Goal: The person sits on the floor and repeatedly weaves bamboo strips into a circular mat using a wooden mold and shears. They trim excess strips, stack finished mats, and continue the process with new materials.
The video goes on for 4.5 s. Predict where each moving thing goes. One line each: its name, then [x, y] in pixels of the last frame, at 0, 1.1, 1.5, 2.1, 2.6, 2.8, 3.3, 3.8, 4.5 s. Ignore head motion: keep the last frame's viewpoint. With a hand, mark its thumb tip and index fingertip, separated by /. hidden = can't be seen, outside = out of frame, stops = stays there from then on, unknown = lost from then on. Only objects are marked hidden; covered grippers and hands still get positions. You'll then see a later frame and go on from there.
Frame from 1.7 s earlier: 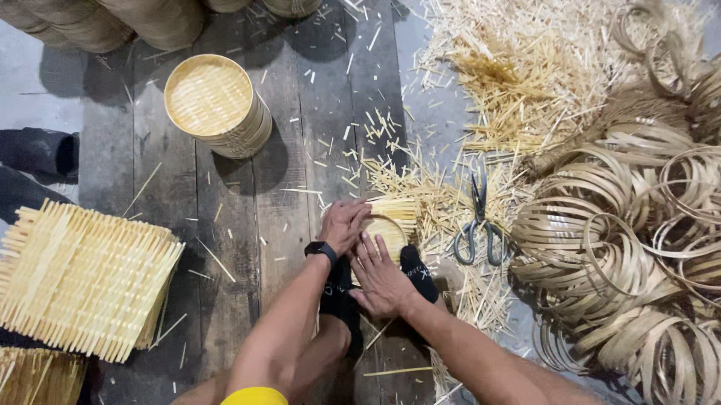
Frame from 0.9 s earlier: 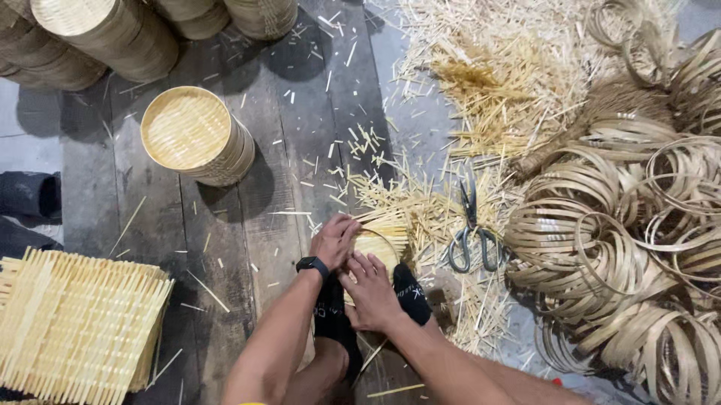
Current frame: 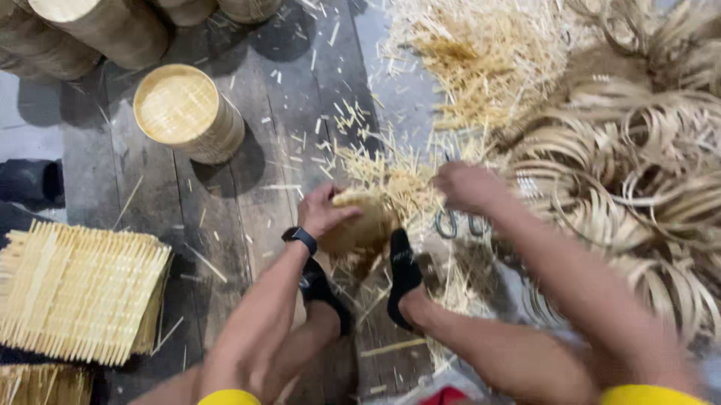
metal shears: [460, 211] [459, 202] [439, 221] [414, 218] [409, 214] [414, 213] [405, 211] [409, 208] [415, 211]
round wooden mold: [358, 227] [354, 206] [357, 214] [368, 221] stops
woven bamboo mat with round rim: [356, 201] [351, 204] [353, 214] [365, 220] stops
left hand: [361, 207]/[346, 193] [365, 221]/[356, 190] [368, 231]/[340, 193] [378, 240]/[362, 197] [373, 244]/[375, 199] [391, 235]/[376, 198] [379, 247]/[387, 217] [389, 243]/[372, 197] [371, 247]/[375, 202]
right hand: [445, 201]/[435, 185] [450, 230]/[457, 230] [434, 232]/[453, 229] [418, 234]/[440, 216] [426, 219]/[438, 211] [428, 227]/[443, 213] [422, 220]/[436, 210] [425, 216]/[438, 207] [427, 218]/[444, 208]

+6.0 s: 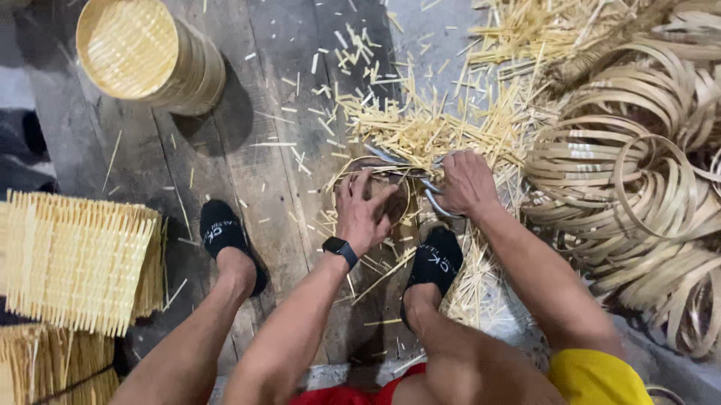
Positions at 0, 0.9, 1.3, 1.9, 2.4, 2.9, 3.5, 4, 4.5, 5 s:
metal shears: [419, 173] [471, 157] stops
round wooden mold: [373, 194] [385, 206] [381, 203] [377, 197] [371, 197] [397, 212] [400, 228] [401, 232] [400, 231] [384, 221]
woven bamboo mat with round rim: [373, 194] [387, 203] [382, 202] [378, 198] [370, 197] [381, 192] [334, 190] [126, 53] [111, 39] [119, 50]
left hand: [383, 222]/[396, 190] [383, 166]/[379, 165] [345, 171]/[341, 170] [349, 206]/[352, 203] [349, 218]/[349, 213] [359, 194]/[359, 188] [371, 215]/[360, 192] [158, 111]/[166, 94] [139, 85]/[152, 73] [239, 144]/[218, 117]
right hand: [435, 186]/[452, 167] [409, 194]/[415, 196] [413, 206]/[418, 206] [412, 215]/[414, 221] [405, 218]/[403, 221] [387, 230]/[409, 191] [425, 237]/[413, 211] [427, 239]/[414, 211] [424, 238]/[414, 210] [409, 229]/[392, 204]

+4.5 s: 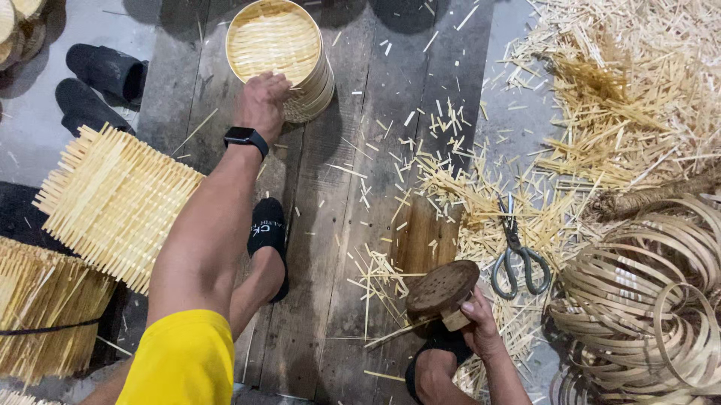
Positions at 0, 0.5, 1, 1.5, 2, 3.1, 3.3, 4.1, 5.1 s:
round wooden mold: [443, 290] [435, 275] [400, 257] [399, 257] hidden hidden hidden hidden hidden
woven bamboo mat: [118, 202] [118, 202] [118, 202] [107, 201] [405, 258] [400, 251] stops
thin bamboo hoop: hidden hidden hidden hidden hidden hidden [568, 328] outside [404, 257]
left hand: [278, 84]/[291, 79] [337, 162]/[332, 134] [289, 222]/[283, 202] [148, 207]/[149, 214] [408, 312]/[403, 301] [404, 242]/[398, 225] [498, 276]/[515, 274] [411, 259]/[393, 320] [349, 218]/[352, 238]
right hand: [468, 305]/[458, 276] [459, 292]/[444, 263] [427, 267]/[426, 282] [444, 274]/[436, 284] [435, 270]/[441, 265] [656, 372]/[657, 373] outside [413, 340]/[422, 330] [475, 272]/[452, 271]

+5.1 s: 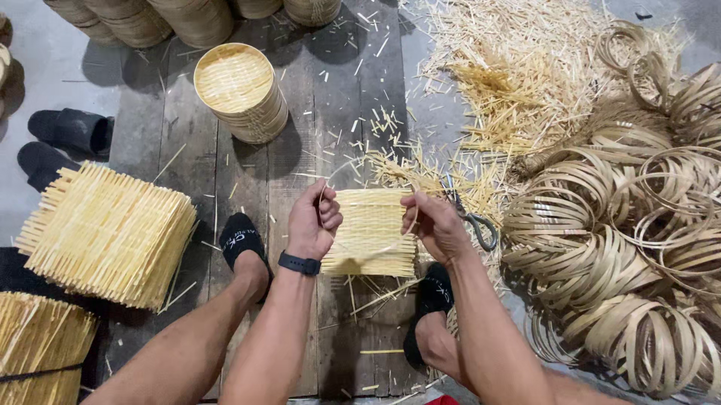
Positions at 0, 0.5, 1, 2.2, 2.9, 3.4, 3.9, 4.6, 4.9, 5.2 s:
round wooden mold: hidden hidden hidden hidden hidden hidden hidden [397, 231] [374, 230] [374, 222]
woven bamboo mat: [368, 232] [368, 232] [368, 232] [368, 232] [381, 224] [379, 224] [374, 237] [392, 212] [372, 235] [369, 229]
thin bamboo hoop: [368, 200] [372, 234] [371, 233] [369, 232] [375, 224] [374, 225] [373, 227] [395, 214] [375, 230] [373, 223]
left hand: [320, 180]/[326, 196] [339, 227]/[336, 223] [336, 229]/[333, 227] [339, 230]/[334, 226] [368, 199]/[370, 194] [367, 199]/[368, 194] [366, 189]/[366, 196] [379, 223]/[381, 208] [367, 264]/[363, 247] [400, 230]/[369, 198]
right hand: [422, 196]/[406, 204] [403, 227]/[407, 219] [402, 229]/[408, 221] [394, 236]/[406, 223] [354, 265]/[356, 227] [354, 255]/[353, 228] [375, 193]/[381, 209] [497, 211]/[517, 228] [467, 243]/[478, 236] [463, 238]/[477, 222]

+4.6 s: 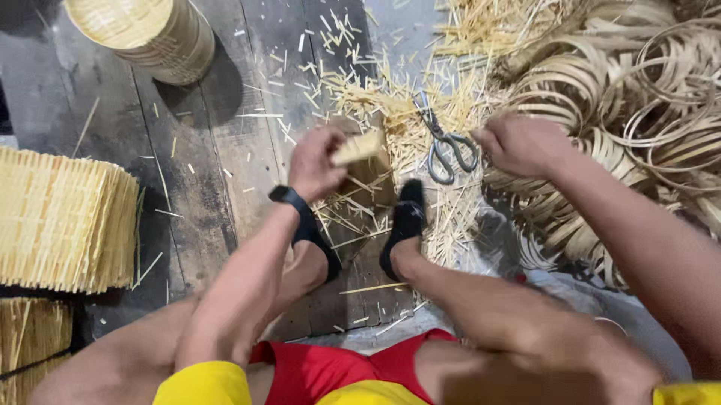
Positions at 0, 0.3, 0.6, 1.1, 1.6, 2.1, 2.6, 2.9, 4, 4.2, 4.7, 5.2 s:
metal shears: [439, 134] [441, 137] [439, 141] [425, 160] [409, 172] [410, 165] [395, 159] [401, 159] stops
round wooden mold: [363, 171] [339, 172] [338, 163] [343, 160] [341, 158] [351, 160] [358, 166] [352, 162] [352, 165] [352, 162] [357, 164] [352, 159]
woven bamboo mat: [357, 149] [341, 176] [335, 169] [341, 165] [339, 164] [347, 165] [354, 169] [350, 165] [351, 168] [351, 165] [355, 168] [350, 162]
thin bamboo hoop: [357, 152] [340, 172] [336, 164] [342, 160] [340, 158] [350, 160] [357, 166] [352, 162] [352, 165] [352, 162] [357, 164] [352, 159]
left hand: [341, 165]/[340, 148] [337, 211]/[330, 193] [368, 167]/[327, 136] [363, 184]/[342, 136] [363, 173]/[337, 137] [369, 190]/[365, 146] [356, 195]/[374, 160] [372, 175]/[338, 136] [361, 192]/[367, 147] [371, 184]/[346, 141] [357, 190]/[364, 144] [364, 180]/[341, 138]
right hand: [473, 134]/[497, 150] [444, 171]/[456, 161] [441, 164]/[456, 143] [409, 168]/[412, 177] [405, 181]/[424, 175] [418, 171]/[435, 157] [416, 167]/[427, 154] [415, 169]/[433, 157] [424, 159]/[429, 153] [415, 166]/[431, 151] [414, 166]/[428, 156] [416, 165]/[433, 161]

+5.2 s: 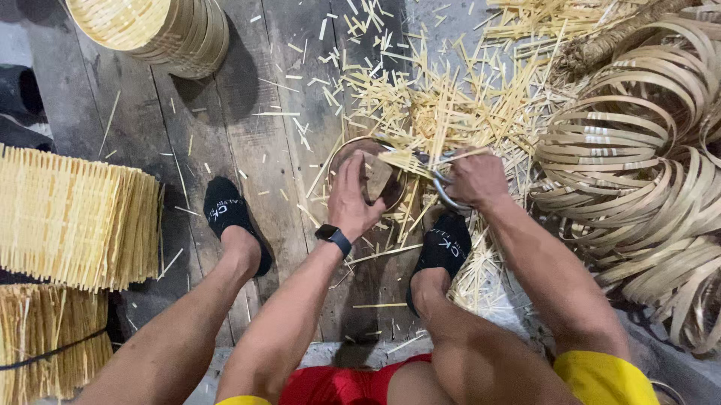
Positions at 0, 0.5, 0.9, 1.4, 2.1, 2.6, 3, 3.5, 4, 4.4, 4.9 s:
metal shears: [431, 165] [436, 159] [436, 160] [483, 140] stops
round wooden mold: [368, 175] [369, 178] [369, 177] [379, 184] [380, 182] [384, 183] [382, 182] [405, 193] [404, 184] [401, 218] [402, 218]
woven bamboo mat: [368, 175] [369, 178] [369, 177] [379, 180] [380, 181] [384, 183] [382, 182] [389, 177] [358, 168] [338, 166] [252, 58]
thin bamboo hoop: [368, 175] [369, 178] [369, 177] [379, 180] [380, 181] [384, 183] [382, 182] [389, 177] [358, 168] [338, 166] [252, 58]
left hand: [381, 200]/[357, 152] [367, 208]/[375, 158] [361, 208]/[384, 167] [370, 148]/[367, 142] [339, 167]/[335, 175] [348, 180]/[343, 182] [368, 210]/[371, 207] [369, 197]/[365, 177] [332, 145]/[339, 147] [334, 174]/[327, 173] [240, 123]/[250, 107]
right hand: [446, 179]/[467, 175] [453, 177]/[471, 171] [454, 176]/[466, 168] [433, 172]/[452, 152] [426, 216]/[433, 193] [423, 182]/[426, 186] [413, 201]/[416, 204] [395, 207]/[418, 175] [413, 204]/[422, 184] [417, 237]/[417, 215] [421, 235]/[415, 215]

